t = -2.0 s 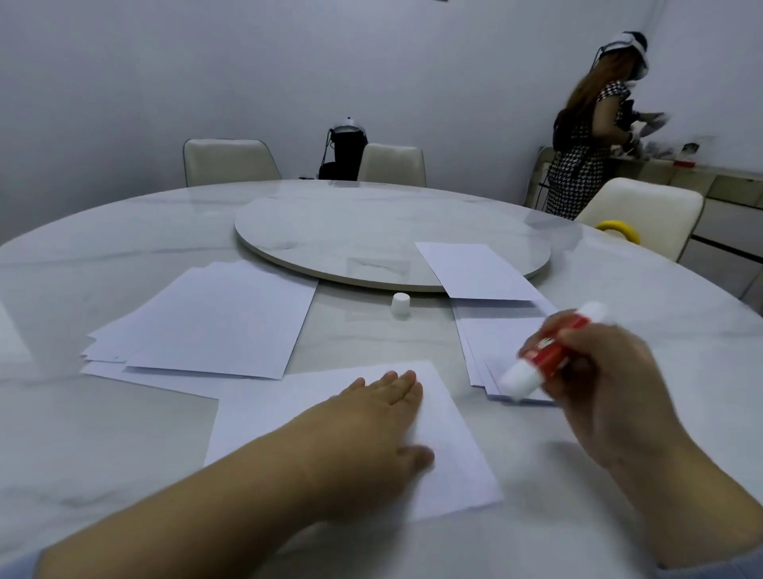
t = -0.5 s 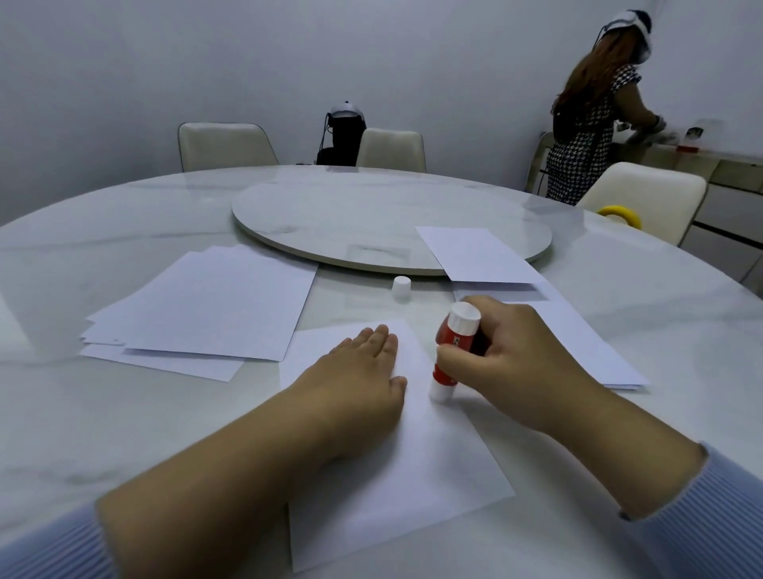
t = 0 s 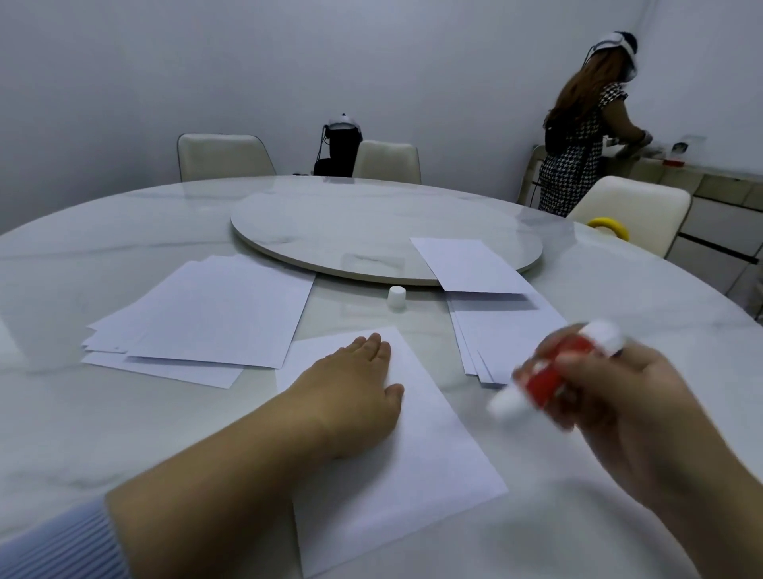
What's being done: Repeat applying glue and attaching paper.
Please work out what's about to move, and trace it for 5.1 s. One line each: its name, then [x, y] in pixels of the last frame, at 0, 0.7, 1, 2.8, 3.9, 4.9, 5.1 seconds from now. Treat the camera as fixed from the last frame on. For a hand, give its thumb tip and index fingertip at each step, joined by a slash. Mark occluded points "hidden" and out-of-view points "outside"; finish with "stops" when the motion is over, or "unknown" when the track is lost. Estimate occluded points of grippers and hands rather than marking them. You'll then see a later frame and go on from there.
red and white glue stick: [554, 371] [430, 265] [416, 277] hidden [416, 276] stops
white paper sheet: [376, 436] [348, 417] [348, 416] [372, 468] hidden hidden hidden
white paper sheet: [519, 328] [519, 328] [519, 328] [468, 309] [370, 437] stops
left hand: [397, 377]/[387, 333] [419, 430]/[386, 344] [423, 434]/[388, 346] [358, 299]/[315, 174] [268, 441]/[279, 399] [253, 468]/[278, 405] [251, 476]/[278, 408]
right hand: [544, 376]/[538, 371] [416, 267]/[434, 252] [401, 286]/[417, 266] [597, 193]/[600, 193] [455, 450]/[448, 403] [454, 444]/[456, 406] [456, 446]/[456, 411]

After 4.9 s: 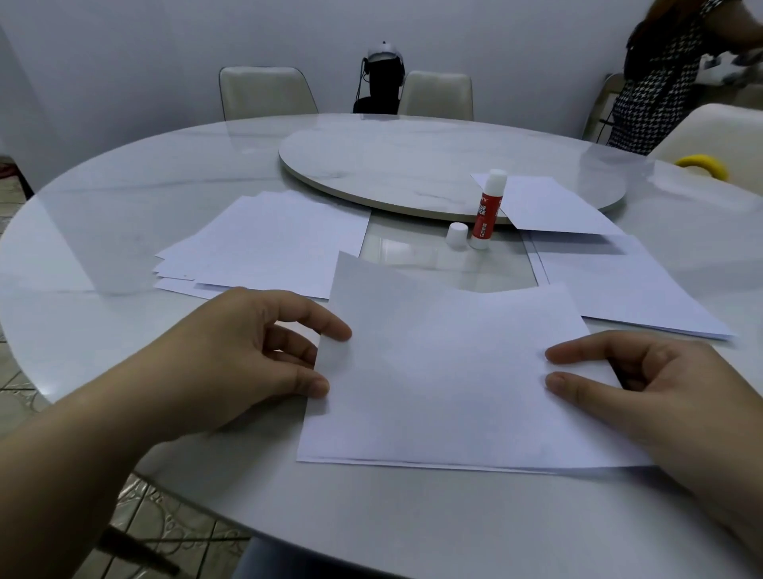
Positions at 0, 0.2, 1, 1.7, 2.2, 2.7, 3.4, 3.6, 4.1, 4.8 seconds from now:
white paper sheet: [453, 374] [454, 375] [459, 376] [450, 380] [460, 384] [462, 392] [544, 345] [688, 69] [570, 172] [559, 191]
white paper sheet: [286, 244] [286, 244] [286, 244] [286, 244] [286, 244] [286, 244] [286, 244] [286, 244] [283, 232] [295, 208]
left hand: [330, 393]/[354, 333] [329, 400]/[355, 336] [328, 402]/[355, 340] [444, 349]/[434, 280] [436, 357]/[401, 278] [395, 358]/[370, 279] [380, 306]/[369, 248] [326, 286]/[330, 227] [326, 270]/[315, 290] [308, 231]/[304, 237]
right hand: [544, 384]/[546, 345] [545, 387]/[547, 351] [546, 397]/[549, 352] [460, 342]/[460, 281] [490, 358]/[508, 291] [522, 373]/[539, 298] [594, 322]/[580, 285] outside [597, 218]/[593, 191] [491, 202]/[523, 190]

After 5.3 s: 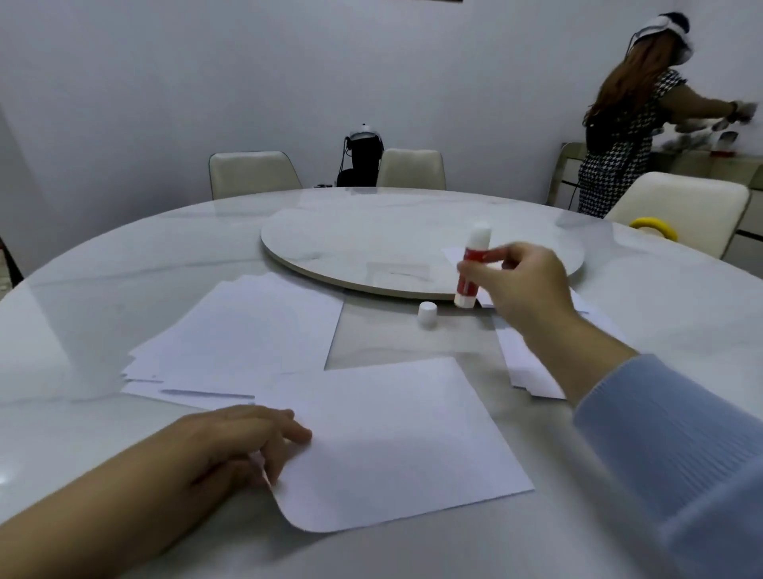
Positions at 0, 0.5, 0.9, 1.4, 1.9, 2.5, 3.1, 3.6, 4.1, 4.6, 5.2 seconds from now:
red and white glue stick: [472, 266] [521, 309] [484, 338] [501, 323] [510, 401] [628, 355] [443, 324] [491, 395] [636, 391] [586, 370] [546, 427]
white paper sheet: [381, 436] [368, 428] [378, 439] [377, 437] [380, 437] [407, 459] [415, 464] [414, 458] [396, 462] [403, 463] [396, 464]
left hand: [270, 454]/[294, 494] [451, 399]/[434, 350] [468, 437]/[453, 368] [469, 437]/[455, 367] [470, 438]/[455, 369] [432, 455]/[501, 416] [444, 412]/[420, 349] [443, 411]/[419, 350] [440, 441]/[455, 376] [477, 460]/[489, 394] [489, 460]/[481, 384]
right hand: [459, 259]/[479, 259] [501, 313]/[515, 306] [468, 327]/[478, 331] [484, 313]/[493, 318] [485, 386]/[501, 392] [624, 325]/[627, 342] [439, 311]/[437, 323] [480, 376]/[491, 385] [646, 356]/[625, 379] [587, 344]/[577, 358] [538, 407]/[531, 421]

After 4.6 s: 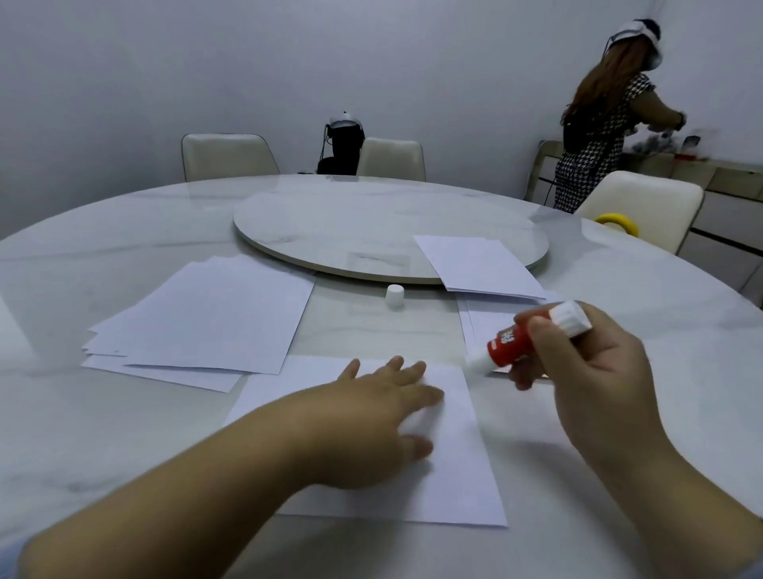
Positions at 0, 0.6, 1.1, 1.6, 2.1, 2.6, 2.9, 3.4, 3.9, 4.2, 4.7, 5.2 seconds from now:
red and white glue stick: [527, 339] [487, 389] [618, 354] [482, 327] [452, 355] [539, 468] [598, 218] [447, 246] [423, 272] stops
white paper sheet: [364, 432] [357, 434] [403, 456] [385, 447] [377, 442] [379, 438] [419, 453] [414, 422] [396, 418] [396, 426] [408, 445] [408, 445]
white paper sheet: [507, 322] [507, 322] [507, 322] [507, 322] [507, 322] [507, 322] [507, 322] [507, 322] [507, 322] [507, 322] [540, 326] [598, 237]
left hand: [431, 427]/[446, 368] [443, 427]/[440, 359] [428, 497]/[515, 456] [422, 407]/[422, 345] [414, 406]/[414, 346] [414, 399]/[410, 340] [448, 405]/[428, 343] [440, 434]/[426, 369] [435, 429]/[418, 369] [425, 428]/[405, 376] [437, 441]/[413, 391] [376, 288]/[362, 210]
right hand: [531, 317]/[522, 331] [482, 372]/[478, 387] [641, 334]/[610, 344] [476, 317]/[471, 318] [446, 341]/[445, 357] [520, 438]/[515, 455] [609, 229]/[604, 214] [437, 245]/[437, 245] [409, 281]/[422, 268] [484, 320]/[490, 300] [548, 353]/[545, 360] [726, 186]/[712, 197]

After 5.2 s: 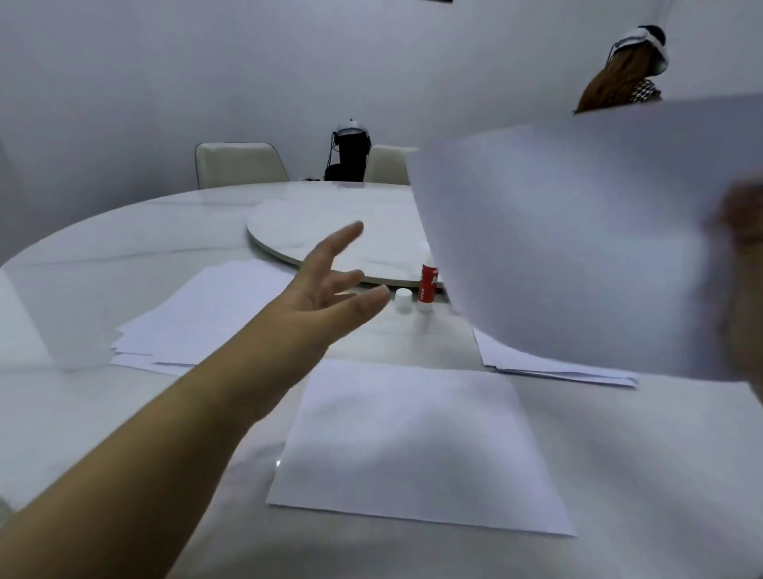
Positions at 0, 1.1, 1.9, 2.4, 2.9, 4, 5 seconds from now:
white paper sheet: [590, 245] [398, 429] [397, 432] [398, 432] [403, 434] [407, 437] [410, 448]
left hand: [389, 291]/[375, 219] [320, 429]/[323, 405] [319, 429]/[325, 404] [317, 426]/[326, 402] [315, 434]/[324, 407] [408, 405]/[408, 347] [373, 435]/[345, 345]
right hand: [712, 198]/[701, 207] [493, 457]/[483, 411] [499, 466]/[490, 418] [499, 475]/[487, 422] [493, 473]/[490, 427] [413, 405]/[421, 351] [463, 432]/[486, 365]

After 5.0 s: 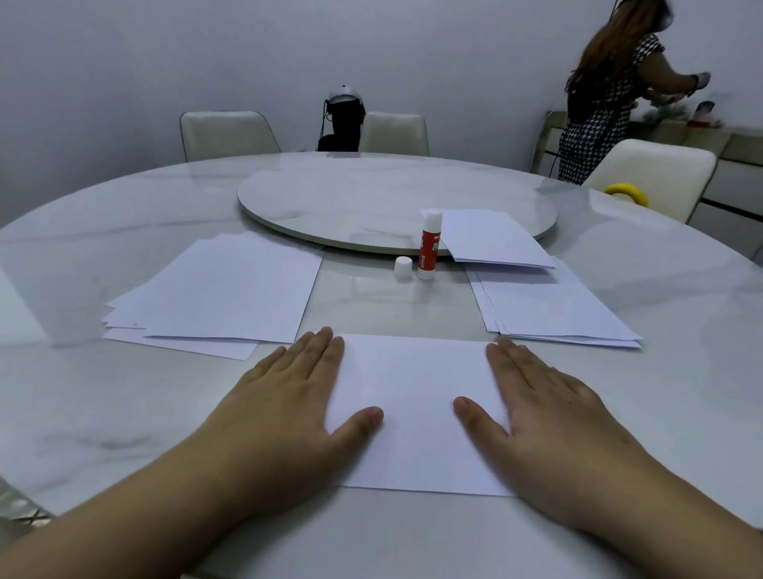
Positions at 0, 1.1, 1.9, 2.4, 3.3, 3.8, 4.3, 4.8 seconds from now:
red and white glue stick: [429, 245] [429, 245] [429, 245] [429, 243] [562, 261] [499, 276] [475, 296] [503, 355]
white paper sheet: [415, 409] [573, 153] [485, 230] stops
white paper sheet: [236, 288] [236, 288] [241, 271] [243, 260] [375, 384] [366, 385] stops
left hand: [376, 400]/[345, 312] [285, 316]/[279, 263] [262, 316]/[280, 289] [223, 281]/[213, 303] [290, 328]/[346, 329] [459, 370]/[453, 314] [452, 365]/[454, 313] [451, 364]/[452, 313]
right hand: [468, 394]/[490, 329] [662, 190]/[656, 176] [504, 246]/[509, 254] [409, 228]/[430, 232] [551, 259]/[538, 267] [488, 262]/[498, 266] [461, 284]/[473, 287] [483, 334]/[502, 348]

